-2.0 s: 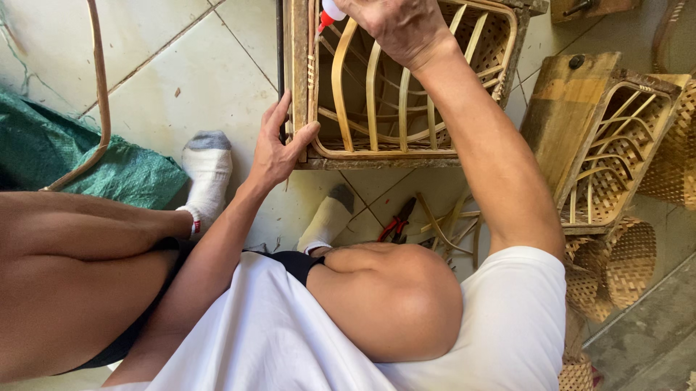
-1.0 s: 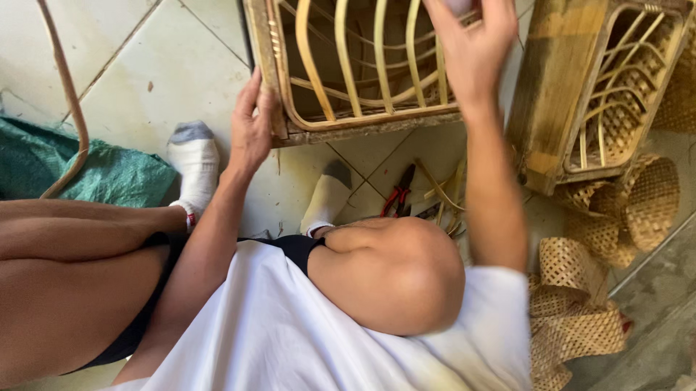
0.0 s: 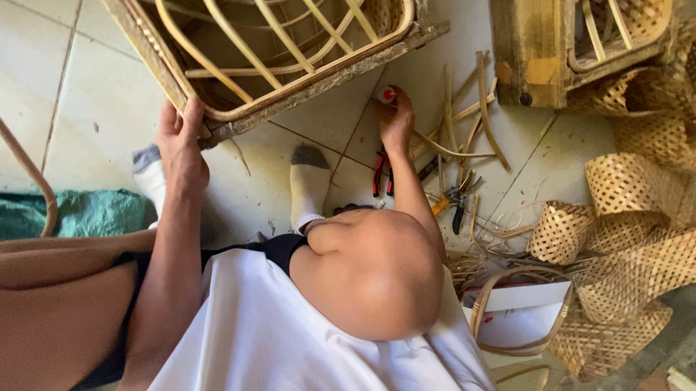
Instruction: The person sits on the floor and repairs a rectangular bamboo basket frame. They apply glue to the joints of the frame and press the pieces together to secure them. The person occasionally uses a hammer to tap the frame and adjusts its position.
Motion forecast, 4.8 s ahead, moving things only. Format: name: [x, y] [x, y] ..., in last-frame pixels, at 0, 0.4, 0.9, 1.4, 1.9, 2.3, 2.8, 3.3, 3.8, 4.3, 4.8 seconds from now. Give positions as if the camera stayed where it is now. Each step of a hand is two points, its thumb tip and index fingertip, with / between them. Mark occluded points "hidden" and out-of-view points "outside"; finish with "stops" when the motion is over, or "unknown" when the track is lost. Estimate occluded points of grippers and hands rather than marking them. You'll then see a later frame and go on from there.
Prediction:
wooden mold with ribbed bamboo basket frame: [272, 27] [296, 29] [291, 35] [310, 56] [307, 57] [308, 44] [339, 59] [341, 61] [347, 45] [337, 63] [342, 73]
white glue bottle with red nozzle: [386, 96] [413, 105] [420, 106] stops
long dark-bladed knife: hidden [404, 209] [404, 209] [404, 209] [404, 209] [404, 209] [413, 220] [387, 185] [381, 173] stops
left hand: [197, 97]/[195, 82] [262, 110]/[249, 88] [279, 116]/[270, 94] [292, 125]/[257, 109] [312, 111]/[275, 92] [296, 120]/[277, 124] [306, 109]/[312, 56] [330, 137]/[306, 86] [328, 157]/[324, 118] [336, 152]/[327, 119] [336, 152]/[326, 116]
right hand: [377, 101]/[391, 87] [398, 110]/[419, 99] [372, 156]/[381, 138] [398, 162]/[396, 146] [392, 210]/[398, 202] [400, 210]/[411, 209] [410, 218]/[414, 217] [385, 187]/[380, 190] [378, 176]/[371, 182] [380, 167]/[372, 174] [379, 164]/[366, 169]

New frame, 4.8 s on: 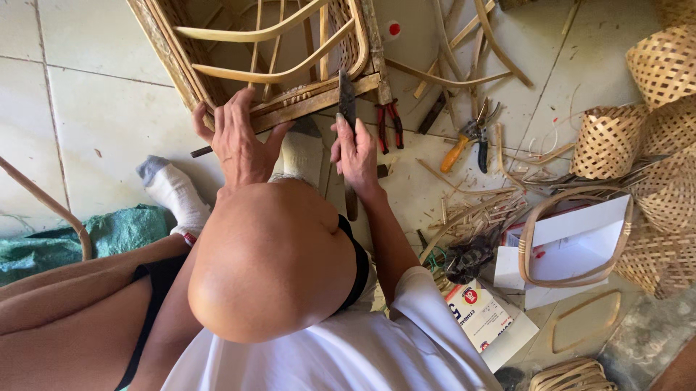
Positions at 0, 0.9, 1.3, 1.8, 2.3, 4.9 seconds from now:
wooden mold with ribbed bamboo basket frame: [259, 33] [262, 31] [257, 19] [248, 10] outside outside
long dark-bladed knife: [348, 125] [382, 127] [378, 128] [429, 179] hidden hidden
left hand: [287, 124]/[251, 89] [290, 124]/[248, 91] [290, 131]/[248, 95] [216, 123]/[217, 121] [180, 76]/[161, 56] outside
right hand: [341, 121]/[334, 130] [381, 127]/[372, 111] [370, 125]/[371, 122] [425, 170]/[429, 170] [407, 117]/[421, 97] [315, 153]/[325, 138]

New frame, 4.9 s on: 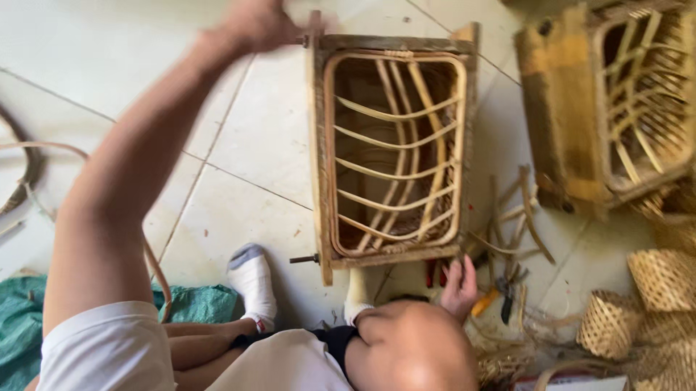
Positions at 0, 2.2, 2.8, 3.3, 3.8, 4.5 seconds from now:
wooden mold with ribbed bamboo basket frame: [391, 152] [212, 103] [235, 135] stops
wooden mold with woven bamboo basket frame: [620, 109] hidden [608, 179] [533, 209] [458, 180] [416, 191]
dark metal hammer: [451, 341] [451, 341] [451, 341] [451, 341] [451, 341] [421, 314]
left hand: [338, 53]/outside [193, 166]/[203, 159] [280, 162]/[282, 155] [418, 203]/[478, 162] [384, 213]/[385, 173] [373, 256]/[360, 227]

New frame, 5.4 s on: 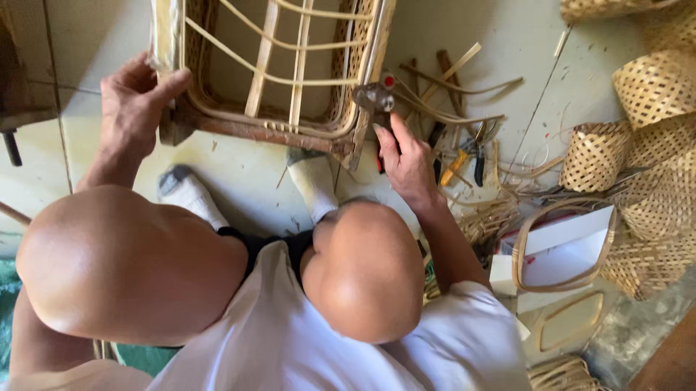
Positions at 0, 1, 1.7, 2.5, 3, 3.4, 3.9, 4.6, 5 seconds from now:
wooden mold with woven bamboo basket frame: [277, 49] [282, 38] [288, 25] [284, 26] [296, 35] [278, 49] [293, 56] [283, 49] [285, 42]
dark metal hammer: [373, 99] [400, 14] [441, 48] [334, 50] [196, 89] [381, 142] [305, 140] [383, 133] [414, 165]
left hand: [182, 78]/[175, 58] [182, 75]/[178, 62] [183, 76]/[178, 66] [178, 81]/[175, 64] [163, 117]/[177, 101] [231, 141]/[221, 105] [259, 151]/[239, 101] [250, 145]/[241, 106] [250, 149]/[240, 116]
right hand: [381, 132]/[386, 115] [409, 51]/[403, 35] outside outside [235, 109]/[220, 73] [384, 171]/[387, 170] [328, 165]/[328, 140] [389, 165]/[391, 156] [395, 198]/[398, 191]

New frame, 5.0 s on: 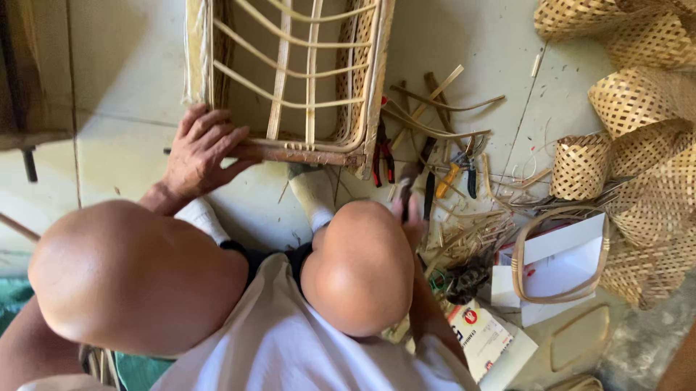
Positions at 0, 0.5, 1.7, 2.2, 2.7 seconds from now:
wooden mold with woven bamboo basket frame: [288, 63] [288, 63] [298, 43] [289, 38] [287, 37]
white glue bottle with red nozzle: [383, 98] [383, 98] outside hidden hidden
dark metal hammer: [409, 176] [375, 195] stops
right hand: [392, 208]/[395, 201] [383, 204]/[390, 197] outside unknown

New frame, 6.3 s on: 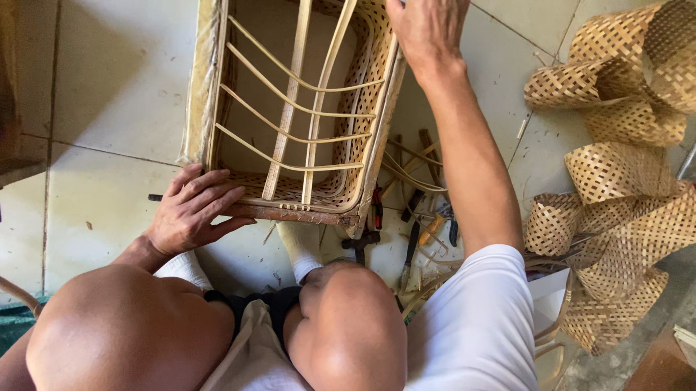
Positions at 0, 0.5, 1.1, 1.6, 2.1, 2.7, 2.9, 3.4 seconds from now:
white glue bottle with red nozzle: hidden hidden [441, 47] [402, 93] [396, 103] [387, 131] [383, 153] [375, 174]

